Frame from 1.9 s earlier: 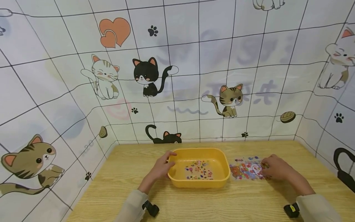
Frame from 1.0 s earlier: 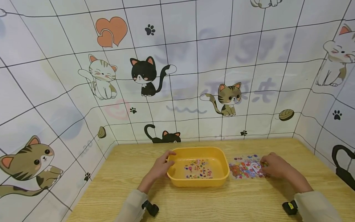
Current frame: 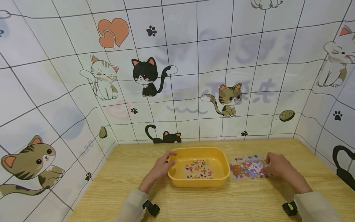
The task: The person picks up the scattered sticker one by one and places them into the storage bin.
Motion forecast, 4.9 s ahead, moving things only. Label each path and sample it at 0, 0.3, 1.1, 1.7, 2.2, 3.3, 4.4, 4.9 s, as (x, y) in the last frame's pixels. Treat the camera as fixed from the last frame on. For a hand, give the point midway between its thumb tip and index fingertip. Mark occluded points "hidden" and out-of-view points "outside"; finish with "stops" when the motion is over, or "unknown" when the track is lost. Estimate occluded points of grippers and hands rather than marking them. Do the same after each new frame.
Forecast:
clear sticker sheet with brown bear and white character: (248, 168) (248, 168) (250, 165) (251, 157) (252, 152) (243, 144) (200, 155) (197, 160)
right hand: (267, 168) (266, 169) (269, 157) (272, 149) (272, 145) (264, 139) (215, 147) (210, 151)

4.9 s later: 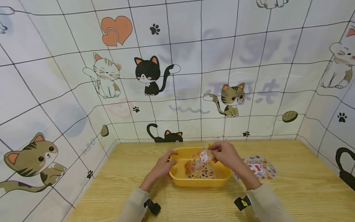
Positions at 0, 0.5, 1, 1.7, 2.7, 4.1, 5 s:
clear sticker sheet with brown bear and white character: (199, 160) (198, 165) (199, 166) (198, 166) (197, 169) stops
right hand: (212, 151) (213, 156) (216, 161) (217, 163) (213, 163) (217, 157) (256, 154)

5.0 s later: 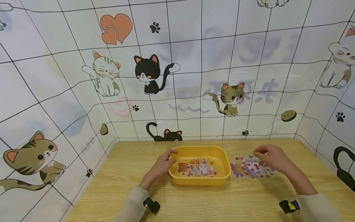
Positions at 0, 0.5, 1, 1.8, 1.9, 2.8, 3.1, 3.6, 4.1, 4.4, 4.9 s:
right hand: (255, 153) (264, 161) (265, 165) (267, 171) (267, 171) (267, 168) (268, 171) (267, 166) (269, 168) (270, 164) (273, 152)

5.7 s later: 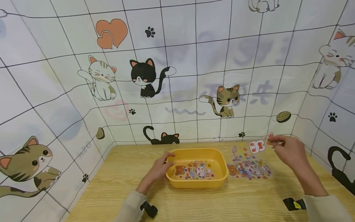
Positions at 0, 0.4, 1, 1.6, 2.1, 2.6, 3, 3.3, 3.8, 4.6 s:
clear sticker sheet with red-bowed white cat: (251, 149) (247, 144) (226, 143) (198, 150) (188, 156) (189, 161) (189, 164) (190, 164) (191, 165) (193, 166)
right hand: (274, 142) (270, 137) (245, 134) (213, 140) (197, 145) (201, 149) (199, 151) (202, 152) (203, 153) (208, 156)

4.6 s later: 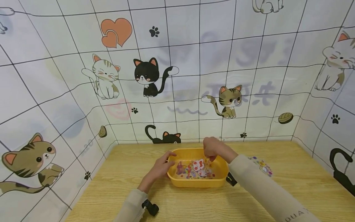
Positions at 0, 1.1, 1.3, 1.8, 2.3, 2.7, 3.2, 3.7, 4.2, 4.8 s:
right hand: (210, 156) (211, 164) (211, 164) (211, 164) (214, 160) (226, 153) (246, 153) (263, 160) (264, 167) (264, 168)

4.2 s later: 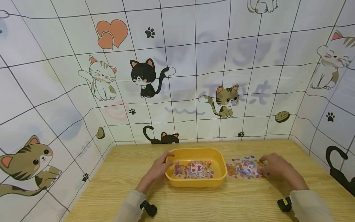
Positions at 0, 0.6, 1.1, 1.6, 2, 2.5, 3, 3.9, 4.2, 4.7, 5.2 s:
clear sticker sheet with brown bear and white character: (246, 168) (245, 169) (244, 169) (244, 169) (247, 168) (252, 166) (255, 163) (255, 157) (255, 155) (253, 152) (249, 150)
right hand: (262, 166) (262, 167) (262, 165) (263, 167) (266, 163) (272, 157) (276, 155) (277, 148) (277, 147) (275, 143) (272, 142)

